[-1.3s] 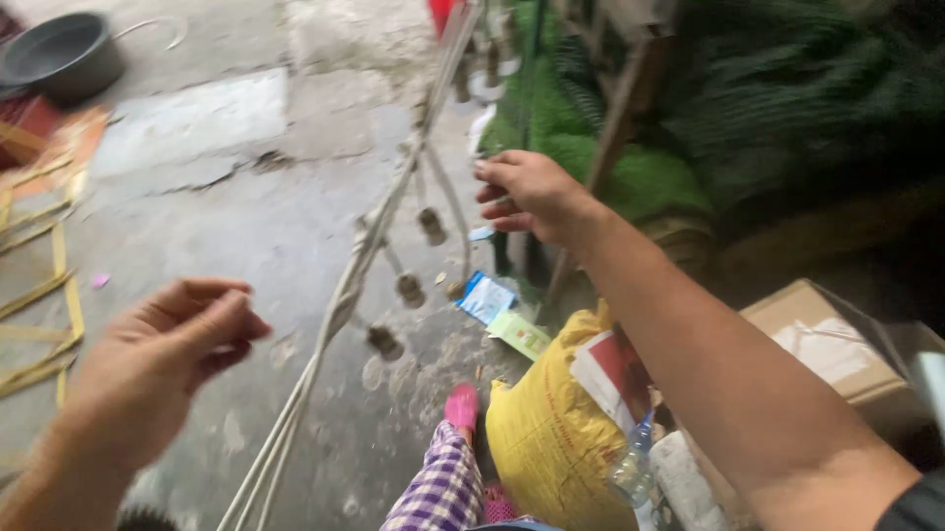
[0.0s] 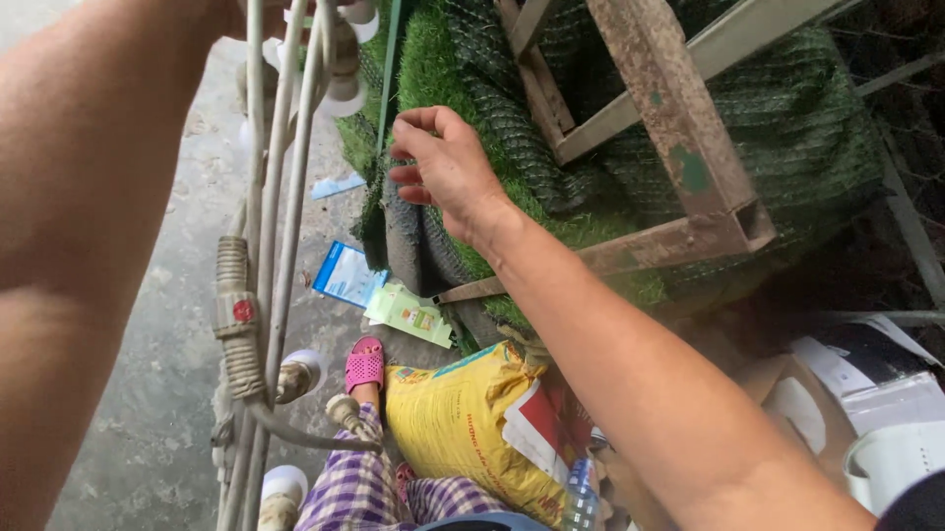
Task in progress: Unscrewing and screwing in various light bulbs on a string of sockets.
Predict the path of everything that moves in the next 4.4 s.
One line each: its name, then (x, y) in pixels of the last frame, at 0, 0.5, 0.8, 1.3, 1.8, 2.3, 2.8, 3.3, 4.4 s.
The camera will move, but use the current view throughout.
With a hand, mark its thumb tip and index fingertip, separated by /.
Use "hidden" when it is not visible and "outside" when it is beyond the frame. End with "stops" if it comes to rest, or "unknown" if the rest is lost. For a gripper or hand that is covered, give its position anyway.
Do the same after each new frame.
white LED light bulb: (359, 21) (404, 100) (425, 83) (418, 87) (442, 73) (451, 145) (521, 256) (486, 301) outside
beige bulb socket: hidden hidden (398, 26) (387, 20) (396, 20) outside outside hidden hidden
right hand: (401, 123)/(401, 125) (430, 45)/(387, 78) (388, 52)/(410, 76) (443, 27)/(394, 78) (417, 90)/(459, 55) (423, 166)/(466, 125) (527, 281)/(538, 243) (513, 345)/(519, 302) outside

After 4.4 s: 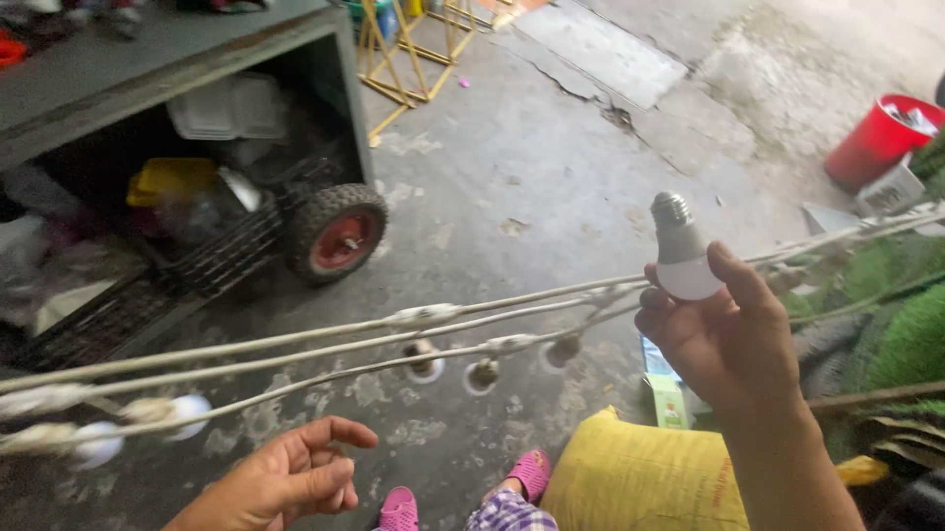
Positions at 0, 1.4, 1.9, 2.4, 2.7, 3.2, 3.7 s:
white LED light bulb: (682, 252) (169, 519) outside outside outside outside outside
right hand: (728, 251)/(677, 244) outside/(186, 471) outside outside outside outside outside

